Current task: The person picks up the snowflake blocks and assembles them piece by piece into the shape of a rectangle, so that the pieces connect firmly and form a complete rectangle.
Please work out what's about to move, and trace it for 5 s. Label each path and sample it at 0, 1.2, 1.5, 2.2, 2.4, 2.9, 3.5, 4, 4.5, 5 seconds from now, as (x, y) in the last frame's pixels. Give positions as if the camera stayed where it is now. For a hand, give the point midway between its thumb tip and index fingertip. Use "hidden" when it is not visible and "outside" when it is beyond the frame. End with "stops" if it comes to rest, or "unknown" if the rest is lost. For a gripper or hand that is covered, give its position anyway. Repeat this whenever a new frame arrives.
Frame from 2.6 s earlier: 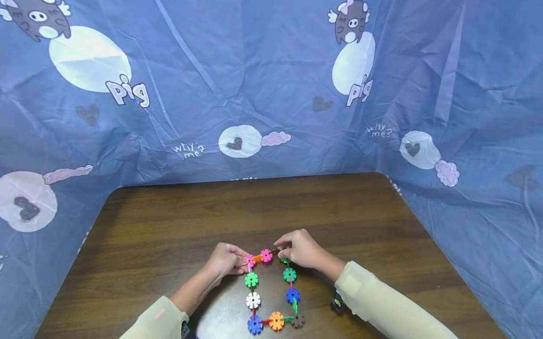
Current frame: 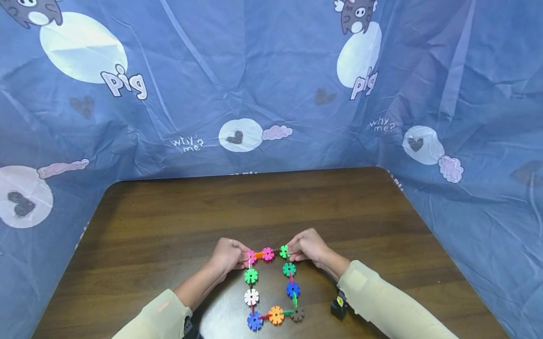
left hand: (249, 251) (247, 253) (248, 253) (251, 248) (259, 248) (272, 250) (271, 250) stops

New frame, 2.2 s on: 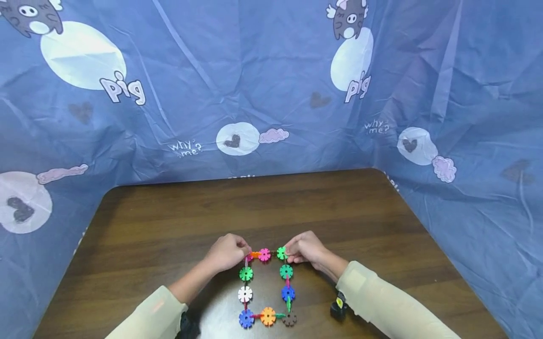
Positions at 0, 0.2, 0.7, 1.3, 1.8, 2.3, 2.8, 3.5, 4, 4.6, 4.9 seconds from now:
left hand: (249, 250) (258, 250) (270, 251) stops

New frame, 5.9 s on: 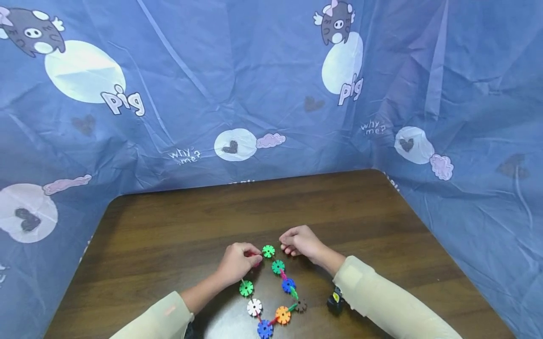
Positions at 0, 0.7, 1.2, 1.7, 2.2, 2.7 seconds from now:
colorful snowflake block rectangle: (269, 289) (261, 282) (259, 271) (260, 268) (263, 259) (261, 251)
left hand: (260, 252) (230, 264) (225, 258) (229, 257) (232, 248) (231, 241)
right hand: (277, 239) (292, 259) (283, 256) (281, 249) (283, 239) (281, 232)

